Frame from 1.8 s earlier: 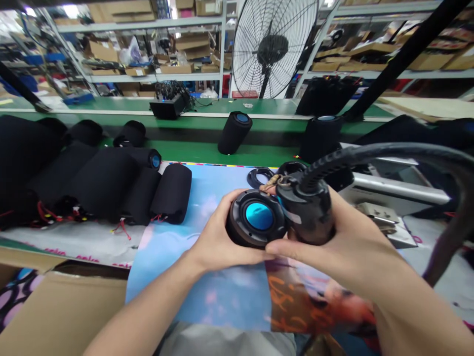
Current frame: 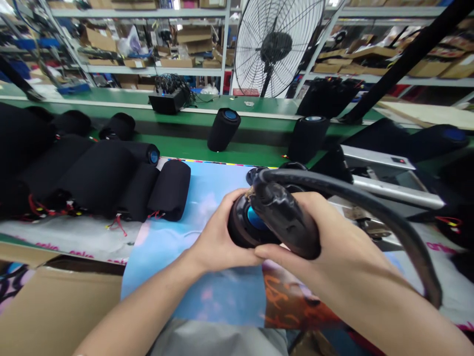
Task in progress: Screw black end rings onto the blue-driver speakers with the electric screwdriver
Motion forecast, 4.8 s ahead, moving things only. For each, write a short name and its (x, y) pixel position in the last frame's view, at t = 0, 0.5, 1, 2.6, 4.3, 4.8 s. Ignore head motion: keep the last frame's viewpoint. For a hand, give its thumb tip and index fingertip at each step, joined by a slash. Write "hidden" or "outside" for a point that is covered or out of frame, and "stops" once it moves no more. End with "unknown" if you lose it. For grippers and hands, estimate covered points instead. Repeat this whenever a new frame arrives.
black electric screwdriver: (287, 218) (324, 221) hidden hidden hidden hidden
black speaker with blue driver: (250, 222) (255, 219) (309, 228) (341, 236) (334, 233) (329, 236)
black end ring: (252, 217) (256, 216) (310, 227) (343, 235) (336, 232) (331, 233)
left hand: (278, 262)/(255, 191) (286, 245)/(246, 188) (328, 265)/(312, 198) (365, 288)/(349, 206) (359, 283)/(346, 205) (371, 290)/(351, 222)
right hand: (262, 238)/(273, 212) (268, 229)/(279, 202) unknown

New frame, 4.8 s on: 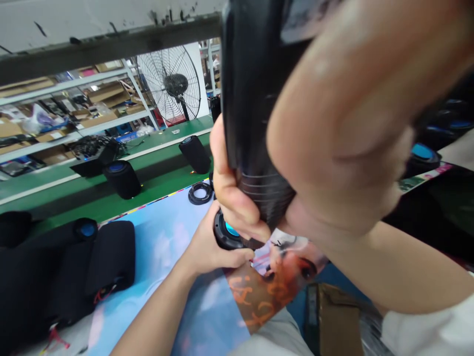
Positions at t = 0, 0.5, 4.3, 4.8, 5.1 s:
black electric screwdriver: hidden (329, 108) hidden hidden (228, 170)
black speaker with blue driver: (231, 230) (232, 225) (145, 182) stops
black speaker with blue driver: (122, 179) (122, 179) (96, 183) (160, 239) (158, 250)
left hand: (260, 258)/(243, 209) (255, 255)/(235, 198) (115, 169)/(64, 157) (203, 260)/(177, 210) (206, 264)/(172, 217)

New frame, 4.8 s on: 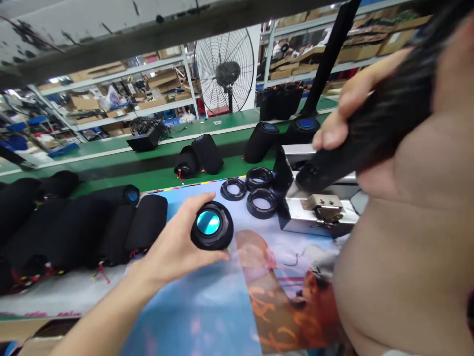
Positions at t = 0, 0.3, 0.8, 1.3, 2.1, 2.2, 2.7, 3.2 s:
black electric screwdriver: hidden (282, 169) (259, 206) (261, 208) (258, 215) (255, 214) (251, 220) (257, 224)
black speaker with blue driver: (211, 225) (211, 231) (212, 237) (212, 231) (213, 235) stops
black end ring: (261, 202) (261, 202) (249, 204) (227, 209) (224, 225) (223, 227) (216, 232) (218, 233)
left hand: (231, 256)/(216, 199) (234, 261)/(206, 203) (228, 277)/(215, 204) (239, 265)/(210, 204) (236, 274)/(211, 211) (237, 276)/(210, 209) stops

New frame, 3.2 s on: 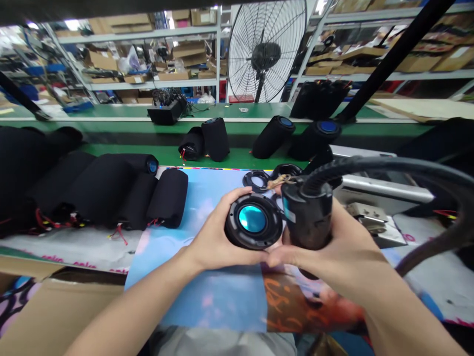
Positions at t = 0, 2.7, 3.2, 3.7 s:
black speaker with blue driver: (252, 222) (330, 232) stops
black end ring: (255, 219) (330, 230) stops
left hand: (277, 267)/(252, 190) (361, 271)/(326, 201) (361, 271)/(327, 202) (367, 273)/(329, 203)

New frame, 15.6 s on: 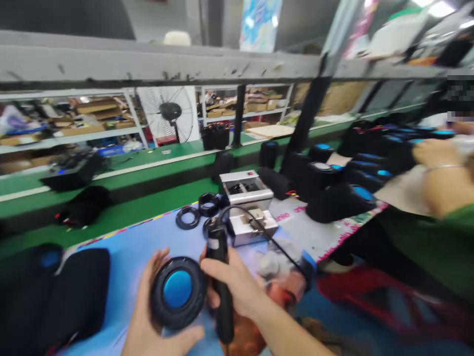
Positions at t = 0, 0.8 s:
black electric screwdriver: (220, 282) (212, 290)
black speaker with blue driver: (179, 292) (173, 309)
left hand: (193, 327)/(149, 264) outside/(172, 255)
right hand: (193, 268)/(194, 264) (190, 279)/(199, 274)

